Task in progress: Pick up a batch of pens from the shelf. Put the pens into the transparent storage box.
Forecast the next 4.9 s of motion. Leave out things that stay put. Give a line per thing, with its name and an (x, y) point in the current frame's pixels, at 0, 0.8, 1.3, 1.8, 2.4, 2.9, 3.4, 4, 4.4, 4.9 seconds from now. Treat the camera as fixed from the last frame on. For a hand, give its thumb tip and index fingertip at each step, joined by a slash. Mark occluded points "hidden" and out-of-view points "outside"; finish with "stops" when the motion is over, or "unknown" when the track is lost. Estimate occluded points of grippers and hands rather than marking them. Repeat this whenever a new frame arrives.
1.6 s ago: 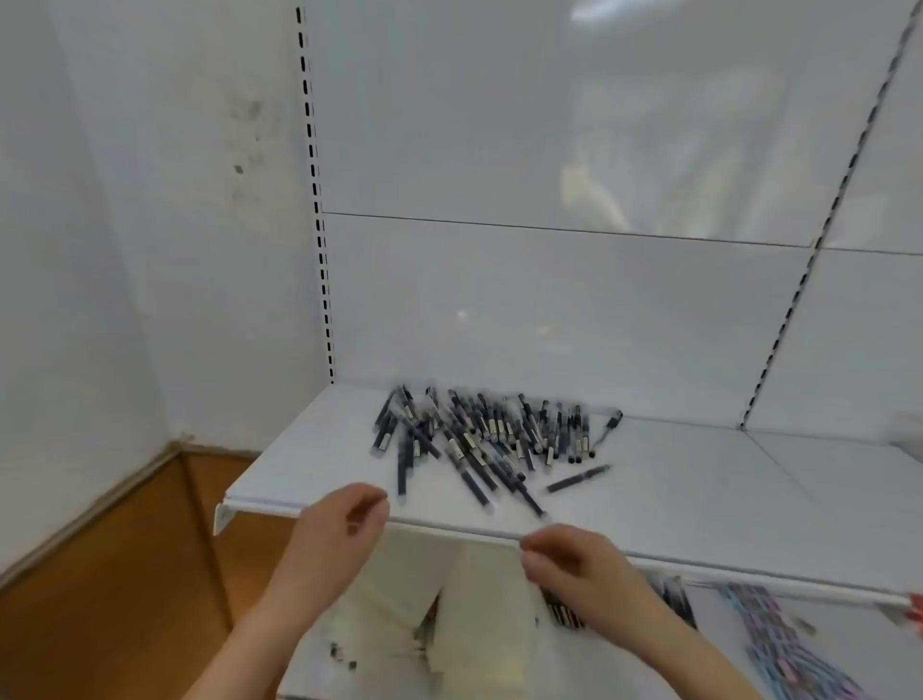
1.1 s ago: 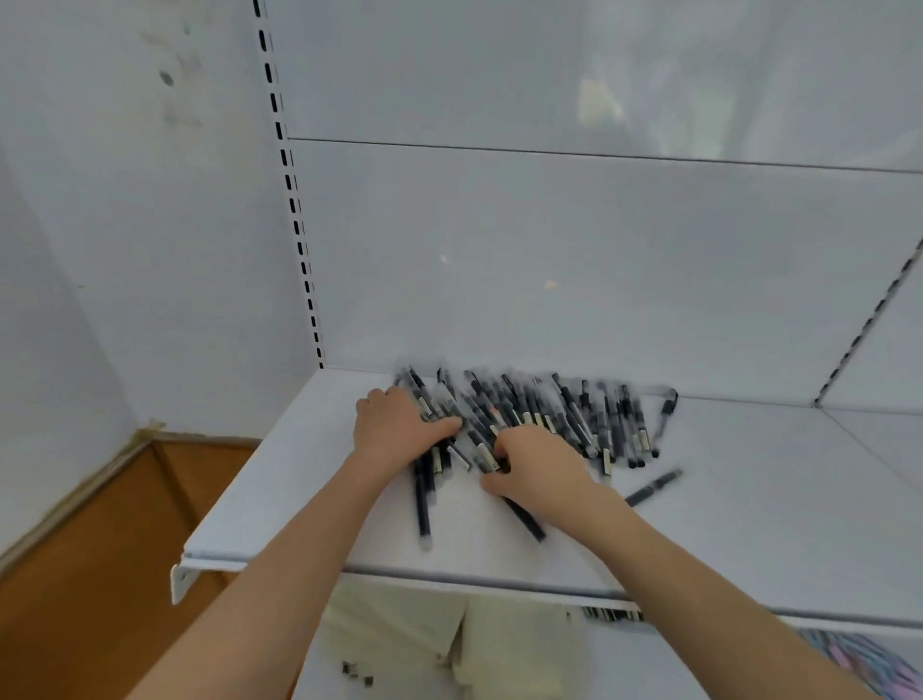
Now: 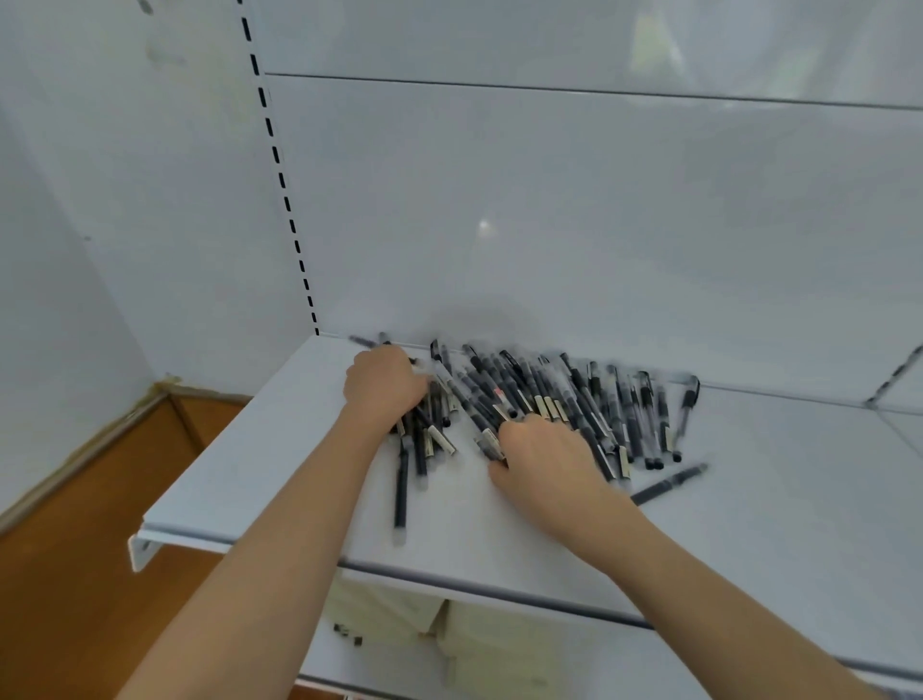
bunch of black pens: (415, 411) (399, 423) (395, 406) (413, 381) (469, 331) (606, 400) outside outside outside outside
black pen: (372, 342) (369, 352) (437, 322) (493, 312) (503, 301) (622, 351) outside outside outside outside
left hand: (418, 371)/(394, 369) (404, 383)/(388, 378) (406, 392)/(397, 376) (426, 326)/(415, 323) (478, 261)/(470, 273) (621, 324)/(624, 324) outside outside outside outside
right hand: (504, 443)/(518, 454) (417, 338)/(419, 317) (472, 331)/(469, 327) (526, 347)/(527, 345) (527, 361)/(513, 341) (632, 418)/(617, 408) outside outside outside outside

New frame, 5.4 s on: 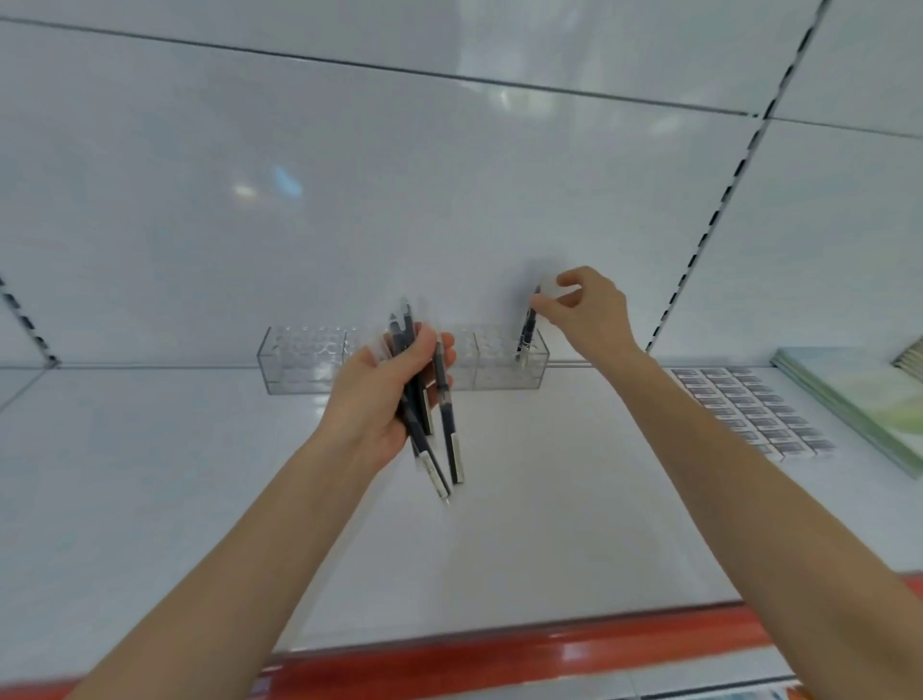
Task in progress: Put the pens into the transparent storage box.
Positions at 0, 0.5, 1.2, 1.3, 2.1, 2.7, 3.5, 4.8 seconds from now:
bunch of black pens: (421, 401) (434, 385) (403, 403) (404, 405) (402, 413) (399, 422) (385, 416) (383, 415)
black pen: hidden (477, 379) (550, 297) (548, 308) (536, 332) stops
black pen: hidden hidden hidden hidden hidden (499, 309) (518, 284) (516, 301)
left hand: (435, 328)/(441, 328) (454, 312)/(464, 316) (423, 337)/(427, 333) (426, 339)/(429, 334) (425, 348)/(427, 345) (428, 329)/(427, 339) (403, 344)/(408, 331) (404, 346)/(405, 334)
right hand: (535, 294)/(550, 288) (473, 362)/(478, 368) (549, 290)/(555, 284) (547, 305)/(551, 299) (539, 329)/(544, 321) (527, 246)/(529, 256) (532, 235)/(532, 234) (535, 245)/(533, 261)

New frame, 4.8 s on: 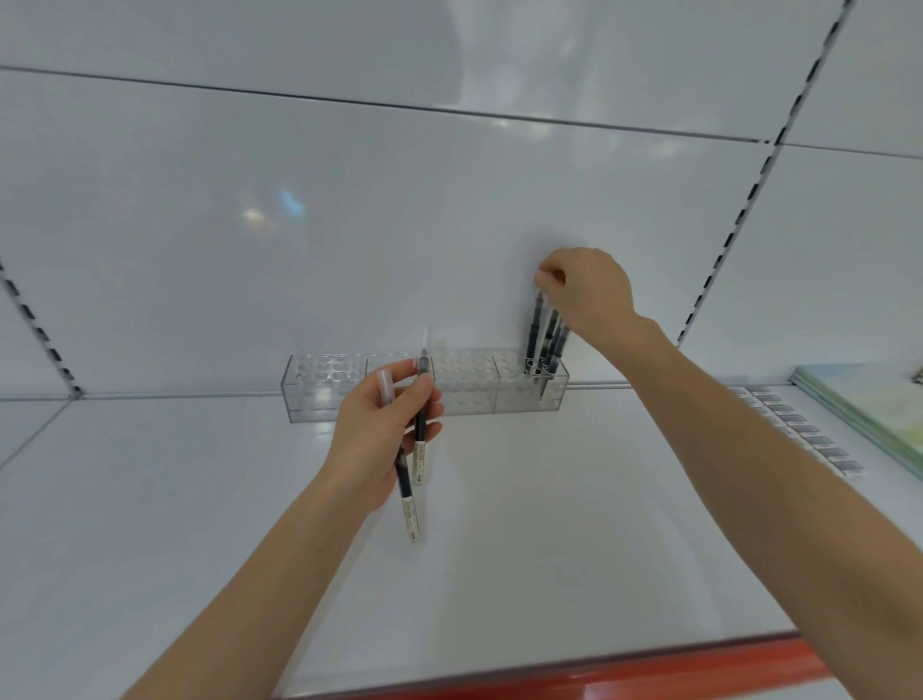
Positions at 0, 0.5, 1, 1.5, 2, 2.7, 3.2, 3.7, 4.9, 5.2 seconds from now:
bunch of black pens: (410, 445) (409, 445) (410, 450) (408, 454) (408, 452) (411, 452) (415, 434) (420, 419) (411, 447) (414, 447)
left hand: (429, 375)/(430, 363) (430, 378)/(429, 365) (430, 379)/(431, 368) (430, 384)/(431, 372) (427, 383)/(429, 373) (431, 384)/(433, 374) (436, 364)/(438, 353) (438, 350)/(441, 341) (415, 330)/(436, 363) (422, 339)/(427, 366)
right hand: (552, 271)/(551, 286) (549, 269)/(544, 274) (557, 262)/(550, 262) (547, 269)/(539, 271) (548, 267)/(542, 267) (543, 269)/(541, 264) (547, 269)/(541, 266) (535, 288)/(534, 282) (569, 254)/(570, 242) (556, 265)/(556, 255)

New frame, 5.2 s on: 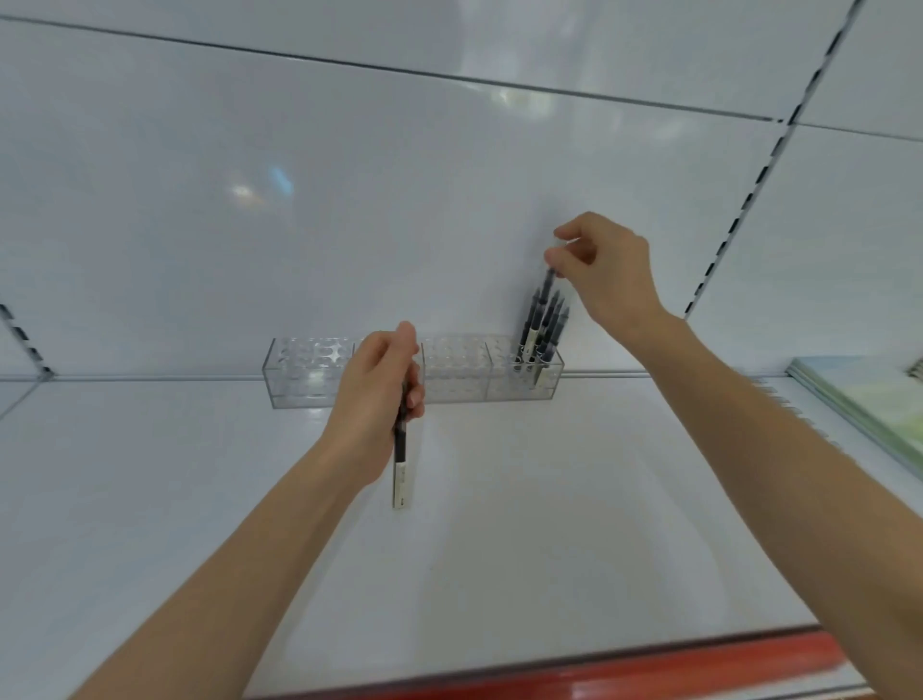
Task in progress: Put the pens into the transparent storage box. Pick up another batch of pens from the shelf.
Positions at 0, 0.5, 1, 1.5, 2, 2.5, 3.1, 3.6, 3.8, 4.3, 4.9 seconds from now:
bunch of black pens: (401, 437) (438, 417) hidden hidden hidden hidden hidden hidden hidden hidden hidden
black pen: (541, 309) (545, 327) hidden hidden hidden hidden hidden hidden hidden hidden hidden
black pen: hidden hidden (565, 304) (558, 301) (556, 300) (540, 327) (535, 337) hidden hidden hidden hidden
left hand: (411, 324)/(416, 352) (453, 360)/(447, 343) (471, 416)/(467, 387) (462, 498)/(453, 447) (460, 499)/(453, 446) (460, 500)/(454, 446) (439, 486)/(429, 445) outside outside unknown
right hand: (554, 248)/(555, 238) (536, 261)/(529, 257) (585, 232)/(586, 223) (574, 228)/(572, 231) (575, 226)/(572, 235) (550, 261)/(548, 265) (543, 267)/(541, 249) (34, 433)/(54, 417) outside outside outside

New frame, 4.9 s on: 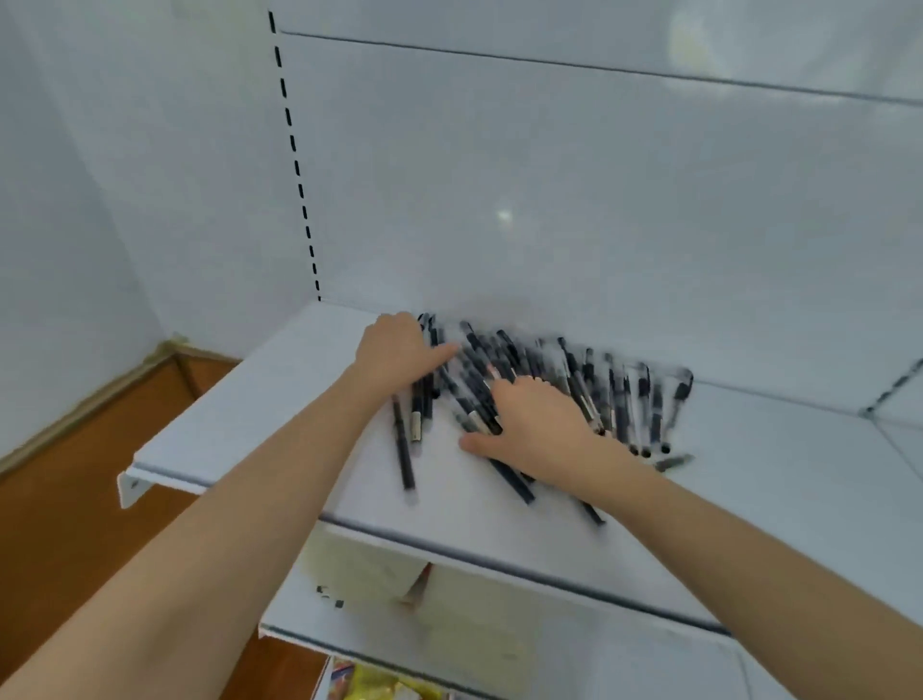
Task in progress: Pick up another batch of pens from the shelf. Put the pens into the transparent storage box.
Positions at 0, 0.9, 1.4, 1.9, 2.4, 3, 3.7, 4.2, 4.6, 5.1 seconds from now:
bunch of black pens: (427, 368) (423, 321) (429, 291) (534, 308) outside outside outside outside outside outside
left hand: (459, 344)/(414, 351) (441, 307)/(427, 309) (451, 272)/(435, 264) (560, 251)/(539, 245) outside outside outside outside outside outside
right hand: (458, 434)/(501, 419) (508, 401)/(525, 414) (570, 335)/(556, 351) (592, 358)/(579, 386) outside unknown

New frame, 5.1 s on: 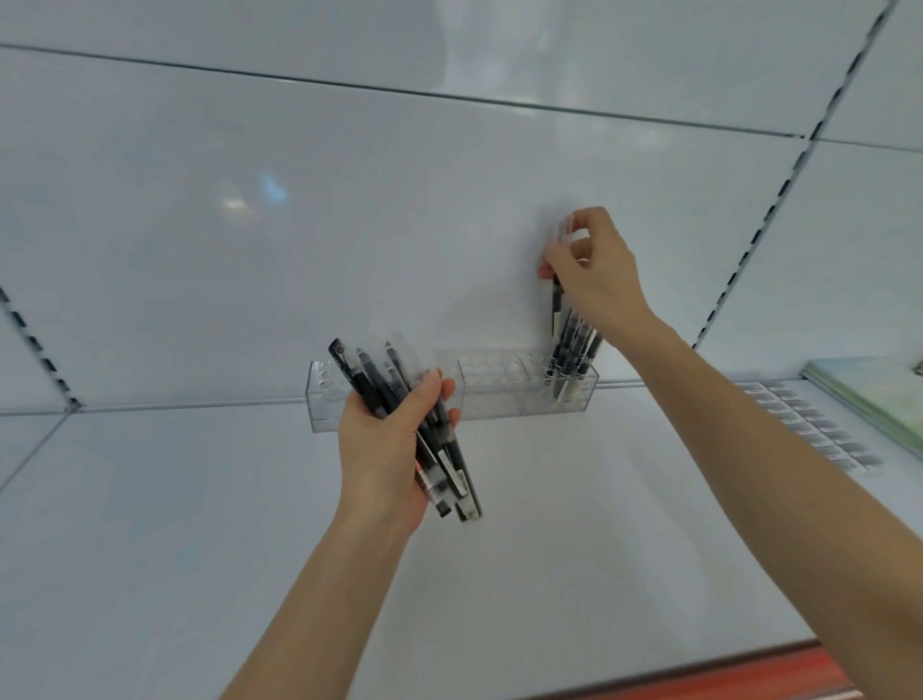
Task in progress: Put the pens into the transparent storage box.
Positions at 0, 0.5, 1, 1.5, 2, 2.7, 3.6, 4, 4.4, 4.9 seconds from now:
bunch of black pens: (415, 429) (423, 433) (430, 436) (450, 435) (426, 441) (419, 446) (445, 440) (422, 439) (424, 442) (428, 442)
black pen: (558, 286) (561, 295) (555, 321) (554, 330) (554, 342) (554, 342) hidden hidden hidden hidden
black pen: hidden hidden hidden hidden hidden hidden (485, 412) (568, 316) (575, 317) (566, 322)
left hand: (440, 373)/(428, 363) (449, 379)/(439, 371) (456, 388)/(445, 377) (490, 391)/(477, 376) (466, 395)/(453, 388) (458, 401)/(450, 387) (486, 398)/(473, 385) (459, 390)/(461, 387) (464, 393)/(461, 390) (468, 397)/(462, 392)
right hand: (552, 239)/(557, 229) (571, 233)/(579, 218) (569, 263)/(566, 258) (495, 309)/(495, 320) (596, 238)/(588, 250) (586, 227)/(584, 236) (500, 299)/(499, 317) (600, 235)/(592, 248) (595, 229)/(589, 238) (582, 235)/(579, 242)

